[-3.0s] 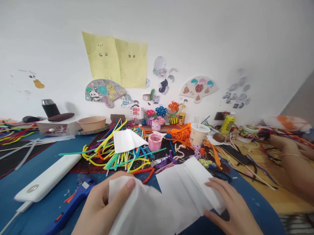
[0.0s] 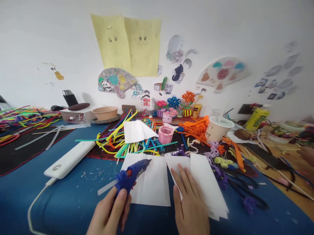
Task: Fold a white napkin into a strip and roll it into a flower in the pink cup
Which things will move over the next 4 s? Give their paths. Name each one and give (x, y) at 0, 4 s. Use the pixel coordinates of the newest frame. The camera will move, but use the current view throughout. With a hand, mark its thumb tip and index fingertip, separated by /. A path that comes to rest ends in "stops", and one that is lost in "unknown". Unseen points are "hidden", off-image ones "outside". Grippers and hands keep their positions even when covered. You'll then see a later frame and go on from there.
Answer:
right hand: (174, 189)/(173, 169) (182, 185)/(181, 168)

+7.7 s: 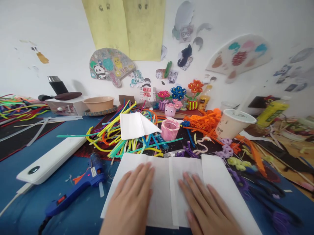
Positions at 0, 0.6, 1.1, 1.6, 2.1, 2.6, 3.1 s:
left hand: (143, 192)/(152, 172) (162, 184)/(167, 165) (161, 183)/(166, 166) (159, 185)/(164, 167) stops
right hand: (191, 208)/(180, 184) (188, 211)/(180, 186) (185, 196)/(175, 172) (174, 184)/(166, 163) (175, 200)/(164, 178) (177, 218)/(167, 194) unknown

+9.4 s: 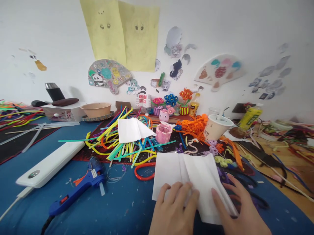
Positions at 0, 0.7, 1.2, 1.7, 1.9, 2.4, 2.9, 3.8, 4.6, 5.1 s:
pleated white napkin strip: (205, 184) (190, 179) (190, 179) (197, 181) (196, 180) (197, 182) (213, 182) (214, 182) (217, 185) (217, 185)
white napkin sheet: (170, 176) (168, 174) (168, 179) (167, 179) (167, 179) (167, 179) (183, 175) stops
white napkin sheet: (134, 129) (134, 129) (134, 129) (136, 128) (135, 127) (129, 117) (118, 119) (150, 184) (154, 179) (154, 188)
left hand: (195, 204)/(198, 194) (175, 197)/(178, 188) (169, 205)/(174, 195) (147, 140)/(148, 138) (146, 132)/(147, 134) (125, 103)/(125, 105) (124, 114)/(122, 117) (149, 208)/(156, 199) (132, 189)/(146, 175) unknown
right hand: (215, 189)/(228, 177) (186, 197)/(189, 173) (198, 189)/(194, 167) (206, 190)/(206, 172) (204, 185)/(207, 170) (206, 183)/(203, 167) (224, 183)/(223, 170) (184, 204)/(182, 180) (185, 188)/(167, 177) (174, 200)/(158, 191)

